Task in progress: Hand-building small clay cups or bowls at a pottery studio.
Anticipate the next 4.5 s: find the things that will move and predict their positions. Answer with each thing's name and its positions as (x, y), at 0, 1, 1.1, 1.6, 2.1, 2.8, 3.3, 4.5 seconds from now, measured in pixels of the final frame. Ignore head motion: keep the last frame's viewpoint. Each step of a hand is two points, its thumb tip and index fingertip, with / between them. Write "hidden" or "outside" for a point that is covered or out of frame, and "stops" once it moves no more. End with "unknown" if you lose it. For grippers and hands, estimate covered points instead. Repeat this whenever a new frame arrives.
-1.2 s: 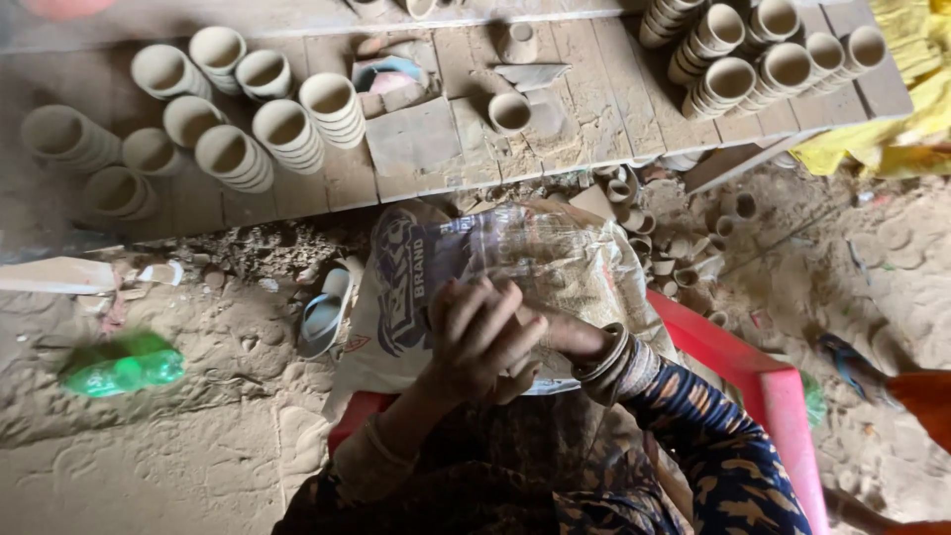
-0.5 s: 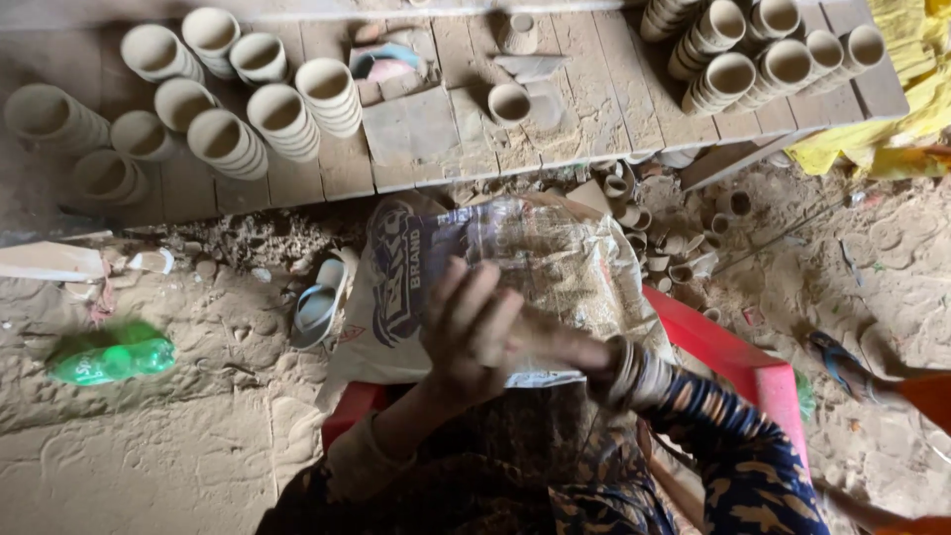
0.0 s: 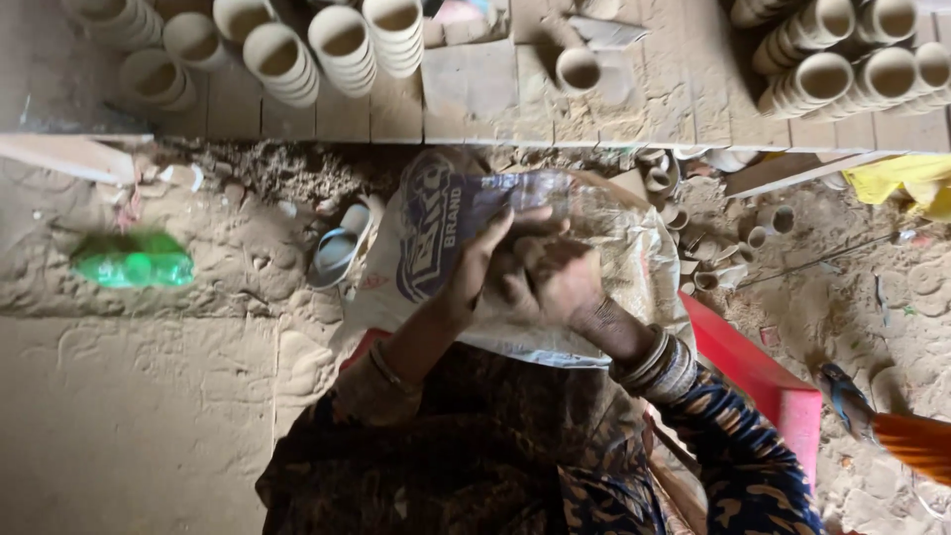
small unfired clay cup: (513, 270) (523, 296) (514, 300) (505, 301) (502, 264) (532, 278) (537, 283) (520, 279)
left hand: (501, 238)/(535, 229) (552, 331)/(554, 282) (532, 308)/(537, 274) (478, 252)/(502, 243) (471, 231)/(499, 229) (530, 268)/(537, 251) (544, 290)/(551, 293) (540, 281)/(539, 278)
right hand: (514, 280)/(525, 250) (507, 286)/(512, 268) (503, 279)/(508, 271) (484, 301)/(493, 269) (456, 333)/(462, 313) (547, 236)/(518, 259) (548, 255)/(551, 234) (527, 249)/(527, 228)

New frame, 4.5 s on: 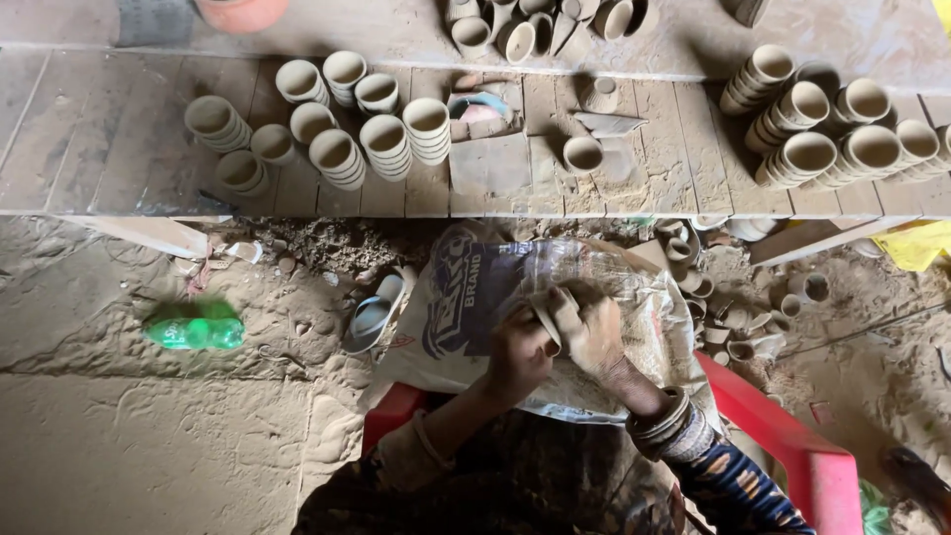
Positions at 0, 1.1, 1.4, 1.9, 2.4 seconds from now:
left hand: (561, 328)/(560, 325) (551, 336)/(556, 330) (543, 319)/(547, 323) (551, 332)/(547, 330) (558, 329)/(557, 328)

